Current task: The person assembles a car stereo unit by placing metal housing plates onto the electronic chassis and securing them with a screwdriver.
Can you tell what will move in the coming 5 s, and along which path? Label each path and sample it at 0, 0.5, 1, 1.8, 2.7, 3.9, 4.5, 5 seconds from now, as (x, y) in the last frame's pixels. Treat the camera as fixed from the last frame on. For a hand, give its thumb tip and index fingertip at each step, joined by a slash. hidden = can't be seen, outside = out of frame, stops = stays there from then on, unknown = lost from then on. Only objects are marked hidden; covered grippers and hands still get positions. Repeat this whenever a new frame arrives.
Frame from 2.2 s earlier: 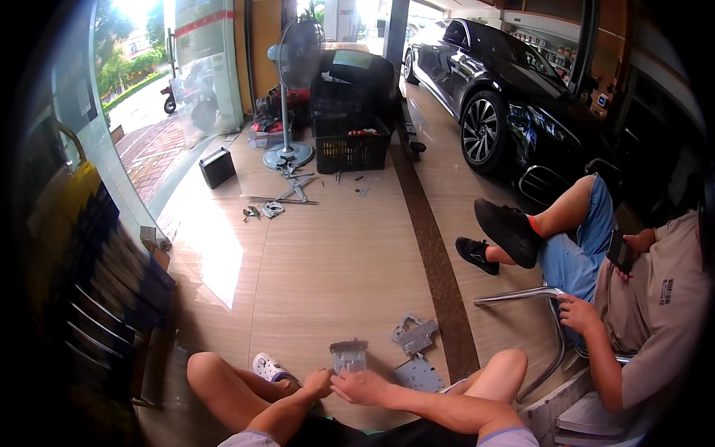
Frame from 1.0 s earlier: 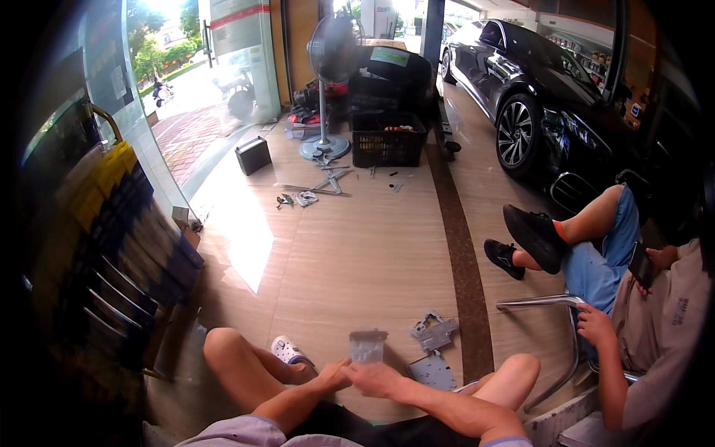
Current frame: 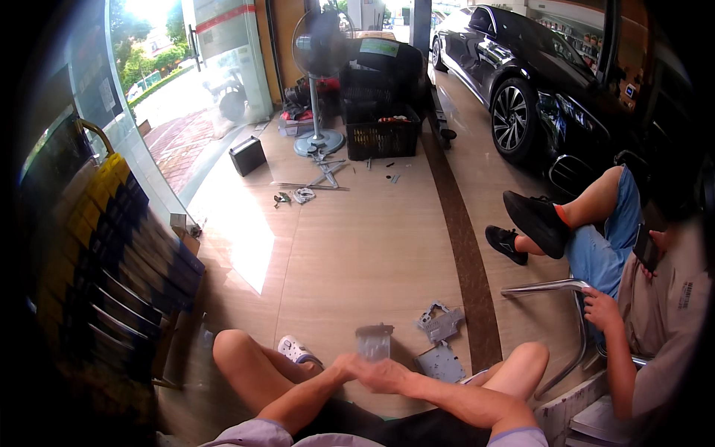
red-handled screwdriver: hidden hidden hidden (399, 321) hidden hidden hidden (498, 305)
left hand: (365, 372)/(365, 368) (369, 374)/(366, 369) (375, 368)/(371, 364) (366, 368)/(362, 369) (364, 372)/(359, 372) (425, 373)/(421, 376) (416, 384)/(413, 385) (320, 347)/(313, 340)
right hand: (361, 377)/(348, 366) (364, 376)/(350, 365) (376, 360)/(369, 351) (406, 325)/(397, 312) (412, 318)/(411, 299) (544, 343)/(547, 334) (547, 324)/(547, 316) (508, 294)/(510, 284)

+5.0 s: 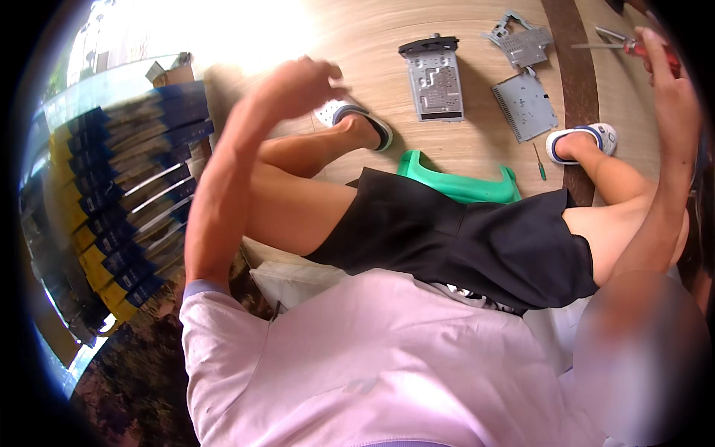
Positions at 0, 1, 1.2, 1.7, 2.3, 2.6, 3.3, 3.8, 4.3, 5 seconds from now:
red-handled screwdriver: (628, 46) (507, 49) (475, 56) (447, 75) (446, 87) (444, 90) (437, 89) (423, 85) (431, 85) hidden
left hand: (346, 88)/(335, 82) (346, 63)/(332, 60) (390, 125)/(386, 123) (411, 143)/(406, 145) (416, 155)/(410, 156) (418, 157)/(411, 159) (419, 157)/(411, 158) (416, 159)/(409, 160) (425, 158)/(420, 158) (418, 103)/(418, 94)
right hand: (647, 39)/(643, 26) (476, 58)/(467, 35) (463, 50)/(463, 28) (460, 87)/(453, 70) (459, 97)/(451, 81) (458, 101)/(448, 83) (446, 102)/(433, 77) (430, 91)/(425, 64) (445, 98)/(446, 85) (407, 106)/(399, 84)

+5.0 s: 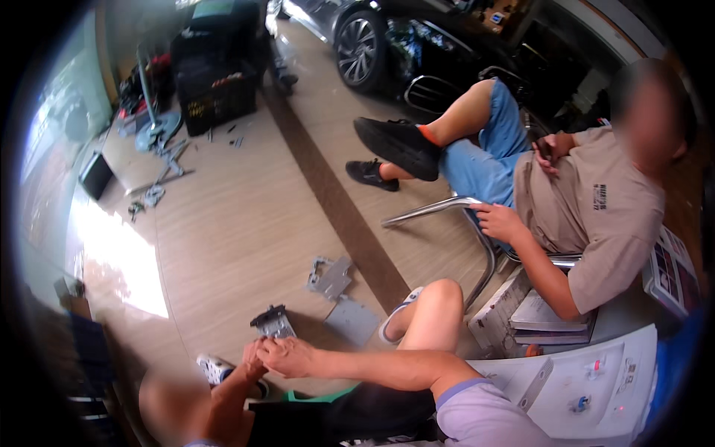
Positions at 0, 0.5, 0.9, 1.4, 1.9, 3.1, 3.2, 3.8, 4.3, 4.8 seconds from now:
left hand: (276, 354)/(274, 348) (275, 350)/(273, 342) (277, 345)/(275, 337) (280, 340)/(284, 331) (281, 340)/(283, 332) (285, 346)/(286, 333) stops
right hand: (270, 359)/(260, 347) (269, 358)/(256, 345) (273, 358)/(255, 346) (273, 360)/(258, 354) (275, 359)/(270, 354) (278, 357)/(273, 352) (278, 357)/(272, 353) (280, 357)/(275, 352) (273, 358)/(267, 353) (279, 355)/(271, 348)

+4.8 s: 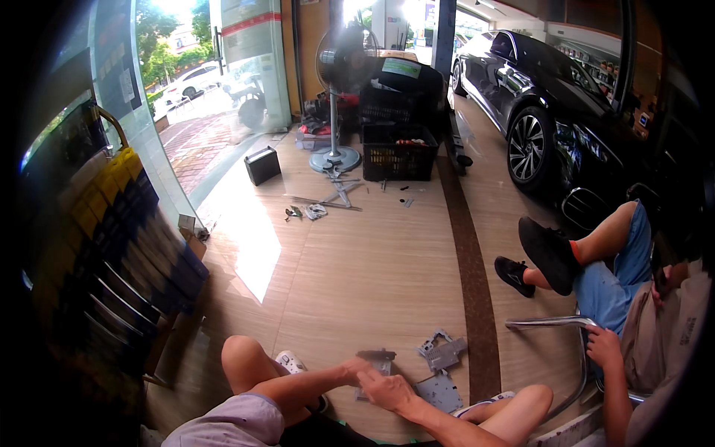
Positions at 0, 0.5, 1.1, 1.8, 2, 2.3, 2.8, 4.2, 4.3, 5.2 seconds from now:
red-handled screwdriver: hidden hidden hidden (507, 352) (549, 334) (553, 341) (544, 346) (517, 347) (515, 348) (511, 353)
left hand: (375, 383)/(380, 377) (376, 382)/(381, 377) (376, 381)/(372, 377) (370, 383)/(366, 380) (396, 385)/(392, 386) (443, 399)/(440, 402) (426, 400)/(423, 398) (369, 391)/(374, 367) (370, 392)/(374, 369) (353, 358)/(364, 368)
right hand: (366, 387)/(364, 378) (365, 387)/(362, 378) (385, 375)/(384, 366) (520, 350)/(521, 341) (566, 337)/(566, 328) (570, 338)/(571, 329) (559, 348)/(560, 338) (527, 345)/(528, 334) (526, 345)/(528, 334) (520, 348)/(523, 337)

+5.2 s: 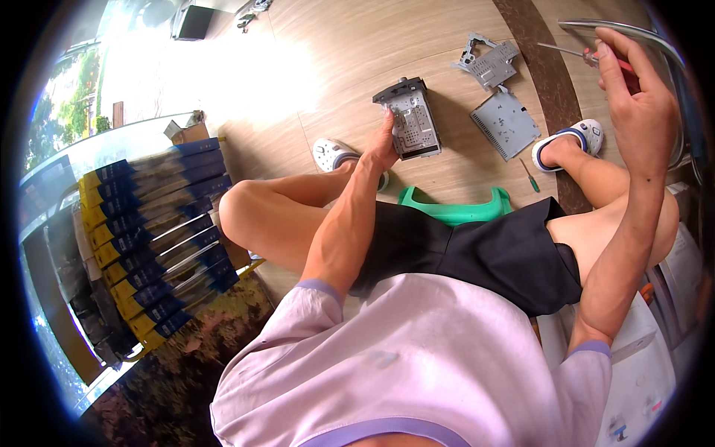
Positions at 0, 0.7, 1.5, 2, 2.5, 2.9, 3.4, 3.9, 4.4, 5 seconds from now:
red-handled screwdriver: (590, 56) (583, 63) (478, 121) (426, 158) (429, 157) (426, 158) (427, 156) (427, 157) (418, 153) (414, 154)
left hand: (387, 107)/(409, 112) (387, 103)/(419, 111) (399, 106)/(420, 121) (405, 106)/(425, 121) (404, 105)/(425, 122) (405, 106)/(425, 123) (406, 105)/(426, 122) (406, 106)/(427, 122) (407, 105)/(428, 121) (413, 103)/(434, 117)
right hand: (603, 49)/(600, 30) (594, 52)/(590, 34) (492, 123)/(489, 110) (445, 175)/(435, 166) (450, 174)/(437, 165) (451, 175)/(437, 167) (452, 174)/(438, 166) (451, 174)/(438, 166) (432, 166)/(425, 148) (427, 169)/(412, 148)

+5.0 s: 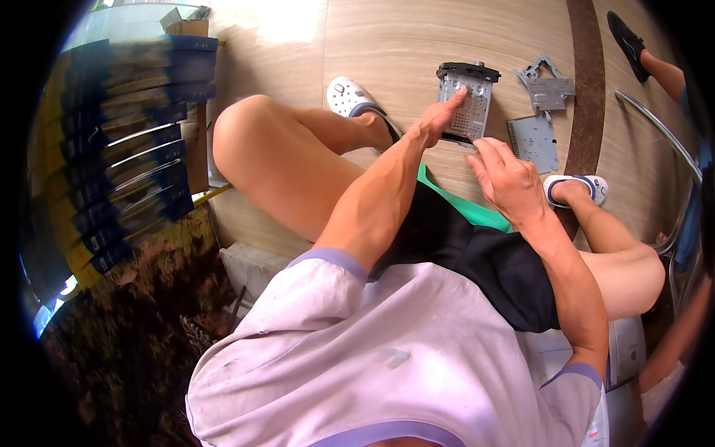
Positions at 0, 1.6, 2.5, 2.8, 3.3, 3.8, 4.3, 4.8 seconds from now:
red-handled screwdriver: (474, 144) (477, 146) (546, 169) (518, 178) (513, 162) (548, 175) (528, 198) (540, 190)
small perforated metal cover plate: (469, 115) (469, 115) (469, 115) (473, 115) (491, 114) (571, 129) (541, 143) (564, 157)
left hand: (463, 87)/(469, 108) (471, 89)/(472, 107) (476, 93)/(480, 109) (474, 90)/(480, 105) (466, 86)/(478, 104) (459, 95)/(452, 109) (465, 99)/(449, 118) (509, 121)/(505, 101)
right hand: (479, 164)/(477, 138) (490, 161)/(484, 145) (558, 110)/(553, 96) (479, 124)/(488, 129) (498, 112)/(501, 120) (563, 131)/(564, 132) (541, 151)/(548, 153) (560, 159)/(562, 163)

